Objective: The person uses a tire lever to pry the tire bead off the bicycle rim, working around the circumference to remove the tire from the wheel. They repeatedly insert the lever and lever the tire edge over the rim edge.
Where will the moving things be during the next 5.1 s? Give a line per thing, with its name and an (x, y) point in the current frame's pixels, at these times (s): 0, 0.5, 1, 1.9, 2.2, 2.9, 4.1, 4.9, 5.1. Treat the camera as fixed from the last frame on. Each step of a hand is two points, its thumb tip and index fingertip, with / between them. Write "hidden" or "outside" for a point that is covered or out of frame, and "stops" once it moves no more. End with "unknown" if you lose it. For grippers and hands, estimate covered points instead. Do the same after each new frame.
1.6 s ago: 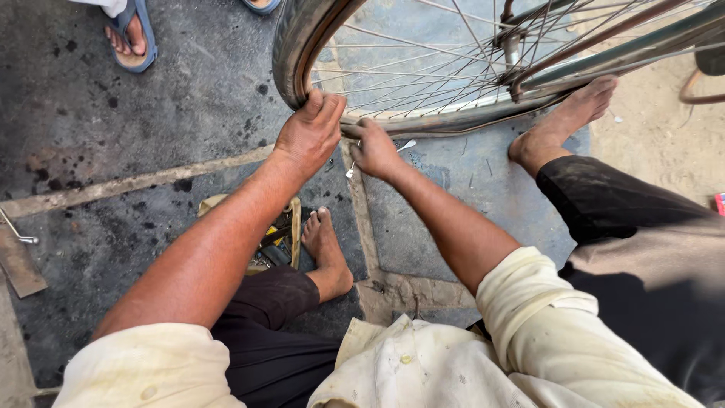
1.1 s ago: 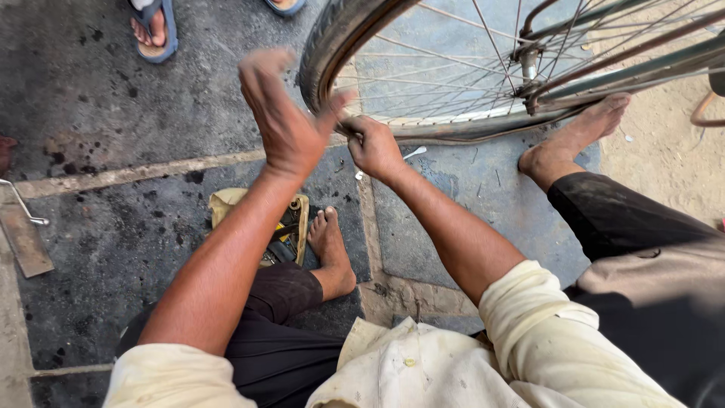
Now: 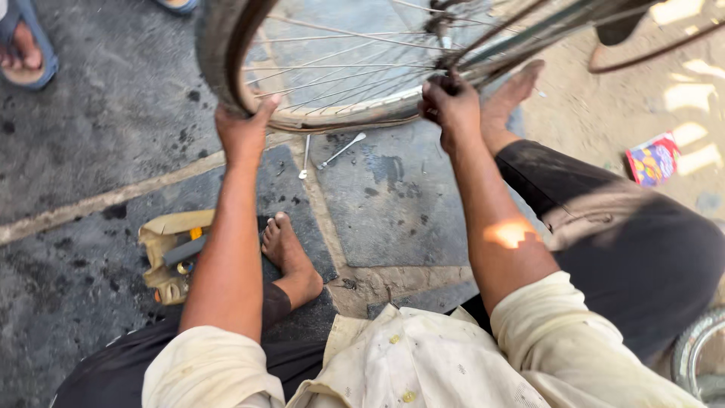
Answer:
bicycle front wheel with black tire: (391, 51) (414, 53) (414, 56) (405, 65) (405, 62) (405, 37) (407, 33) (424, 22) (413, 31)
left hand: (278, 100)/(259, 91) outside unknown
right hand: (420, 87)/(426, 88) (434, 76)/(434, 80) (347, 142)/(356, 113) (334, 152)/(317, 128) (307, 153)/(288, 134) (270, 123)/(260, 115) (249, 97)/(256, 79) (274, 144)/(282, 117) (300, 146)/(311, 118)

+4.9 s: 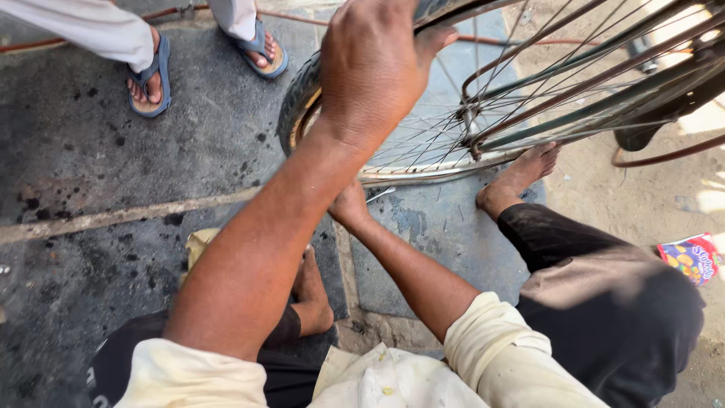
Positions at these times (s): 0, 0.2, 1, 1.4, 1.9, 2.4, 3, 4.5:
bicycle front wheel with black tire: (453, 102) (448, 110) (435, 126) (436, 121) (448, 117) (446, 105) (445, 107) (430, 128)
flat metal tire lever: (379, 195) (379, 195) (379, 195) (379, 195) (379, 195) (379, 195) (379, 195) (368, 213)
right hand: (316, 184)/(327, 163) (337, 189)/(351, 167) (329, 183)/(326, 176) (325, 179)/(337, 150) (318, 166)/(318, 160) (309, 136)/(312, 136) (300, 175)/(321, 159) (384, 215)/(380, 212)

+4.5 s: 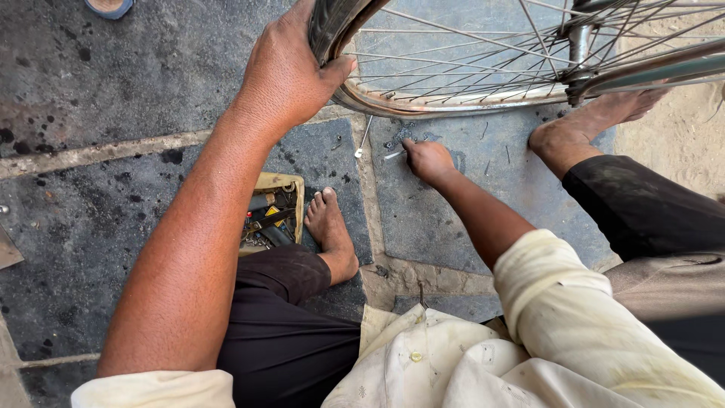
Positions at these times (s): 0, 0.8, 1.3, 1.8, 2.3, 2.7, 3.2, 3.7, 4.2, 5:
bicycle front wheel with black tire: (498, 48) (506, 42) (509, 39) (532, 36) (520, 34) (531, 43) (513, 42) (518, 47) (529, 34) (482, 58)
flat metal tire lever: (398, 154) (362, 92) (355, 105) (358, 131) (360, 150) (361, 162) (368, 114) (336, 139) (378, 127) (412, 118)
left hand: (351, 64)/(328, 5) (339, 60)/(321, 11) (347, 78)/(326, 18) (339, 96)/(336, 47) (341, 86)/(345, 37) (352, 35)/outside (339, 78)/outside (343, 87)/(333, 0) (331, 84)/(327, 5) (366, 113)/(330, 92)
right hand: (409, 147)/(404, 143) (379, 84)/(379, 79) (367, 103)/(370, 104) (296, 94)/(285, 109) (269, 164)/(269, 163) (372, 164)/(376, 171) (386, 105)/(387, 101) (321, 130)/(314, 141) (238, 110)/(233, 101) (422, 139)/(417, 131)

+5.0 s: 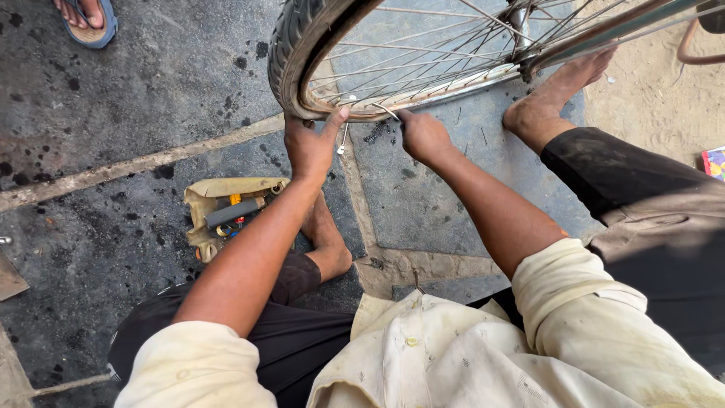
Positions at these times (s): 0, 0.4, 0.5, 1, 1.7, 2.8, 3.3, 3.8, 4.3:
bicycle front wheel with black tire: (447, 48) (460, 40) (461, 46) (477, 42) (491, 33) (459, 42) (458, 42) (456, 48) (474, 32)
flat metal tire lever: (389, 111) (377, 121) (373, 125) (372, 133) hidden (362, 108) (350, 108) (348, 131) (349, 125)
left hand: (344, 111)/(308, 95) (337, 109)/(331, 97) (340, 110)/(336, 97) (345, 109)/(340, 95) (350, 108)/(343, 89) (338, 104)/(331, 86) (338, 108)/(337, 91) stops
right hand: (404, 133)/(399, 126) (386, 122)/(391, 125) (379, 139)/(384, 140) (365, 136)/(363, 142) (333, 126)/(336, 129) (384, 113)/(381, 111) (370, 119)/(371, 119) (339, 133)/(342, 141) (314, 103)/(301, 103)

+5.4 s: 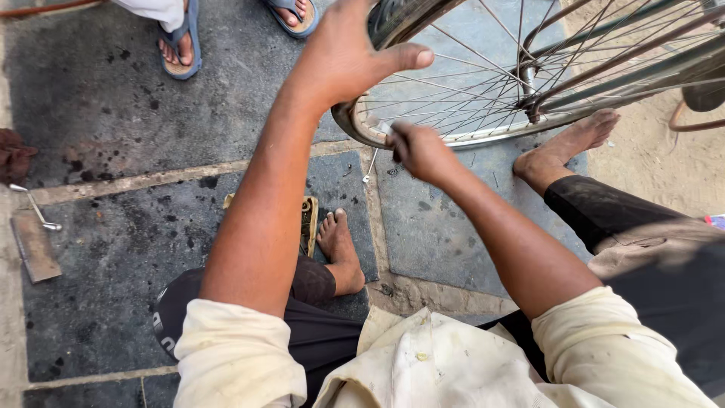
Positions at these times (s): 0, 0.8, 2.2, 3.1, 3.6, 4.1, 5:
bicycle front wheel with black tire: (493, 68) (490, 69) (498, 61) (504, 61) (501, 72) (505, 75) (509, 67)
flat metal tire lever: (385, 129) (381, 88) (384, 211) (453, 222) hidden hidden hidden
left hand: (421, 60)/outside (417, 47)/outside (359, 74)/(347, 66) (384, 62)/outside (369, 62)/(347, 5) (369, 66)/(347, 4) (368, 69)/(344, 8)
right hand: (387, 140)/(388, 146) (384, 95)/(386, 90) (384, 224)/(394, 232) (387, 47)/(385, 40) (390, 64)/(386, 36) (389, 77)/(386, 39) (391, 79)/(388, 45)

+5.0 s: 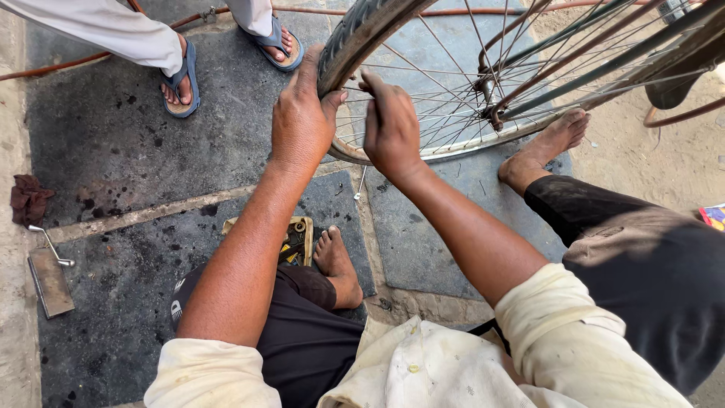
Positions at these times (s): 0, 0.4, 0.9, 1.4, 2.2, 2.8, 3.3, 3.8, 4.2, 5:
bicycle front wheel with black tire: (476, 82) (474, 81) (471, 79) (475, 80) (441, 35) (474, 66) stops
left hand: (345, 95)/(316, 44) (347, 94)/(319, 44) (311, 44)/(320, 9) (271, 16)/(284, 3) (603, 137)/(651, 86) unknown
right hand: (366, 101)/(359, 72) (370, 100)/(366, 68) (316, 96)/(370, 64) (313, 88)/(351, 69) (365, 113)/(361, 104) (375, 124)/(367, 117) (386, 108)/(381, 90) (372, 98)/(363, 69) (367, 97)/(350, 79) (366, 92)/(350, 66)

